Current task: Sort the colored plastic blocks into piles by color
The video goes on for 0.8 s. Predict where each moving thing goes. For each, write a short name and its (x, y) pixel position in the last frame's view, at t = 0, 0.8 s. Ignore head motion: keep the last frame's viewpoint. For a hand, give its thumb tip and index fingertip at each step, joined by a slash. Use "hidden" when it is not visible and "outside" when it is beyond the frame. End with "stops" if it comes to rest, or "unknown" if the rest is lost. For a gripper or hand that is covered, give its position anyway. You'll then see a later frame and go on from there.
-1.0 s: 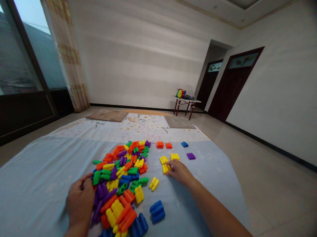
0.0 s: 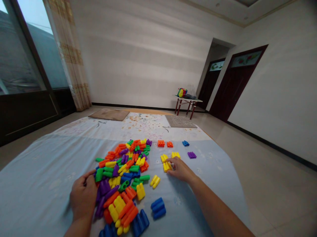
right hand: (169, 172)/(166, 161) (142, 205)/(135, 189)

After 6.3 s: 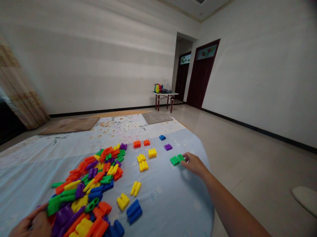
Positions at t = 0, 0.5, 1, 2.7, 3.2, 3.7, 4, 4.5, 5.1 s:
green two-tube block: (180, 157) (178, 169) stops
small yellow block: hidden hidden hidden (134, 163) (134, 163) (134, 163) (133, 165) (144, 150) (141, 156)
right hand: (182, 163)/(182, 159) (180, 171)/(180, 167) (140, 180)/(138, 174) (184, 169)/(183, 160) (186, 166)/(183, 161) (144, 166)/(136, 160) (137, 168)/(128, 164) (146, 153)/(140, 147) (144, 161)/(137, 154)

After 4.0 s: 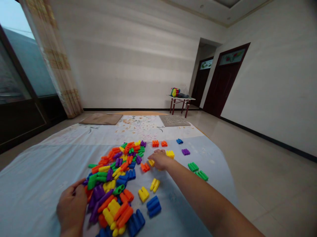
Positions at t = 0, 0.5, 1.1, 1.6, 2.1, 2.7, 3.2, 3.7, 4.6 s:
small yellow block: (152, 162) (163, 149) (160, 155) stops
orange tube block: (145, 167) (145, 167) (145, 167) (145, 167) (145, 167) (142, 172) (147, 176) (155, 151) (164, 142)
right hand: (155, 165)/(148, 160) (165, 153)/(159, 146) (162, 160)/(156, 152) (161, 161)/(155, 153) (150, 166)/(144, 157) (140, 177)/(137, 171) (149, 176)/(144, 168) (156, 156)/(152, 148) (167, 143)/(162, 137)

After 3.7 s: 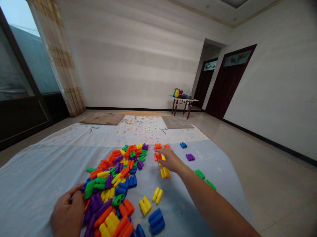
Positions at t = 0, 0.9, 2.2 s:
orange tube block: (158, 156) (168, 145) (168, 145)
right hand: (159, 161)/(155, 152) (170, 146)/(165, 140) (158, 232)/(150, 199)

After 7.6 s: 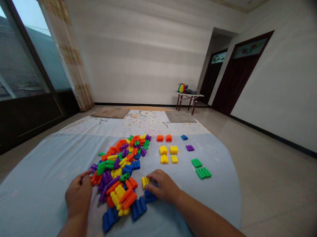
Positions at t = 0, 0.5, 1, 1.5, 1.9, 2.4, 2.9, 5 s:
wide yellow two-tube block: (146, 182) (147, 179) (179, 157) (177, 158) (179, 159) stops
blue three-tube block: (150, 196) (150, 196) (150, 196) (150, 196) (150, 196) (150, 196) (154, 192) (185, 140)
right hand: (145, 189)/(145, 179) (147, 185)/(147, 172) (180, 160)/(180, 156) (181, 158)/(179, 153) (184, 159)/(181, 157) (181, 158)/(177, 156) (153, 205)/(146, 188) (188, 141)/(187, 141)

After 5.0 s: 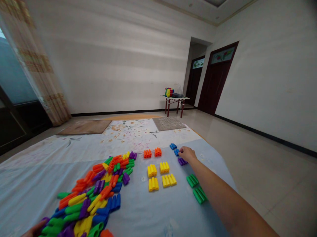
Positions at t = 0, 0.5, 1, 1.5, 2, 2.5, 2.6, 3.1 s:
blue three-tube block: (114, 202) (114, 202) (114, 202) (120, 211) (128, 224) (134, 220) stops
blue three-tube block: (102, 215) (102, 215) (102, 215) (101, 220) (118, 229) (116, 231) stops
orange tube block: (106, 234) (106, 234) (106, 234) (106, 234) (106, 234) outside outside (149, 214)
right hand: (180, 153)/(180, 153) (180, 151)/(180, 150) (158, 167)/(156, 168) (104, 231)/(95, 218) (126, 233)/(121, 222) outside outside (150, 231)/(145, 214)

